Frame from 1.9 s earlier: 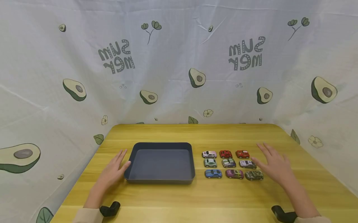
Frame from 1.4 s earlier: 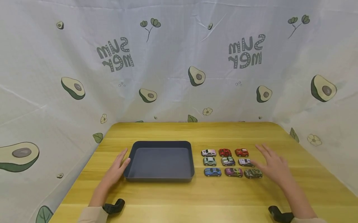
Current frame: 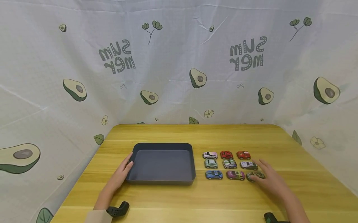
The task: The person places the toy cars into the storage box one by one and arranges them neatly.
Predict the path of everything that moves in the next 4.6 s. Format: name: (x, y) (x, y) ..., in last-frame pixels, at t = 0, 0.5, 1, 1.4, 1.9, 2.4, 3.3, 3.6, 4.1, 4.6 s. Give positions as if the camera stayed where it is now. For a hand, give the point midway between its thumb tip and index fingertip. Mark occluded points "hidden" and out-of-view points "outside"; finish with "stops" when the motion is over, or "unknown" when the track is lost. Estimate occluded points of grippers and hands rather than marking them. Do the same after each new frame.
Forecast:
green camouflage toy car: (255, 177) (255, 177) (255, 177) (255, 177) (255, 177) (256, 177) (253, 172) (246, 168) (229, 163) (212, 163)
right hand: (258, 169) (257, 173) (257, 175) (258, 177) (260, 179) (261, 178) (257, 172) (249, 168) (234, 164) (217, 163)

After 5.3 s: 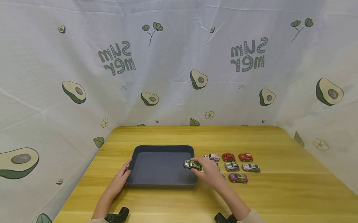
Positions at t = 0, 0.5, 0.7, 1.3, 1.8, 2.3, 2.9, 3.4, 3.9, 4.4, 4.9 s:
green camouflage toy car: (193, 165) (177, 165) (171, 167) (154, 172) (150, 178) (147, 179) (149, 182) stops
right hand: (198, 166) (181, 167) (174, 168) (157, 174) (152, 180) (152, 181) (157, 173) (167, 165) (183, 163) (199, 160) (216, 157)

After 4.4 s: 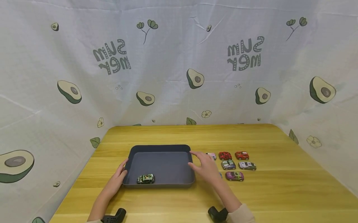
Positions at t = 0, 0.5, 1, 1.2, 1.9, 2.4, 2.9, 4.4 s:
right hand: (196, 159) (213, 156) (239, 157) (248, 158) (260, 166) (258, 168) (256, 168) (253, 163)

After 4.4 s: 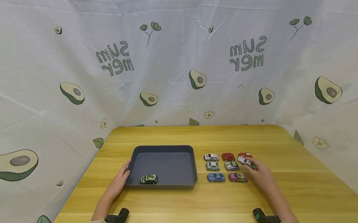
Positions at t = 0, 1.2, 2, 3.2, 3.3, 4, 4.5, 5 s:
white and dark green toy police car: (247, 163) (219, 157) (195, 157) (155, 167) (153, 167) (150, 169) stops
right hand: (252, 162) (225, 157) (199, 159) (159, 169) (156, 168) (154, 170) (154, 170) (164, 165)

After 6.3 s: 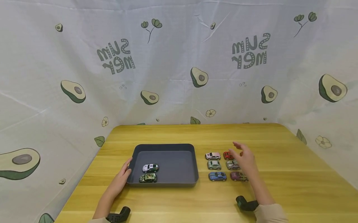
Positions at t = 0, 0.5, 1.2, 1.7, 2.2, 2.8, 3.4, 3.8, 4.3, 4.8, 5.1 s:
red toy car with a white roof patch: (247, 156) (247, 156) (247, 156) (247, 155) (249, 156) (250, 154) (236, 151) (223, 152) (202, 153) (185, 152) (177, 153)
right hand: (239, 146) (261, 153) (256, 154) (254, 155) (256, 157) (257, 154) (243, 152) (227, 152) (206, 154) (190, 154) (182, 155)

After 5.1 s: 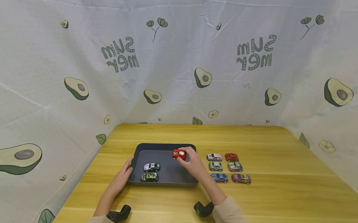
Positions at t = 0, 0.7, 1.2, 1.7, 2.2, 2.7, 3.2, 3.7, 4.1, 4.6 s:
red toy car with a white roof patch: (180, 154) (165, 157) (160, 156) (156, 158) stops
right hand: (184, 156) (168, 159) (163, 158) (160, 158) (160, 158) (160, 157) (164, 155) (174, 154) (191, 156) (215, 156)

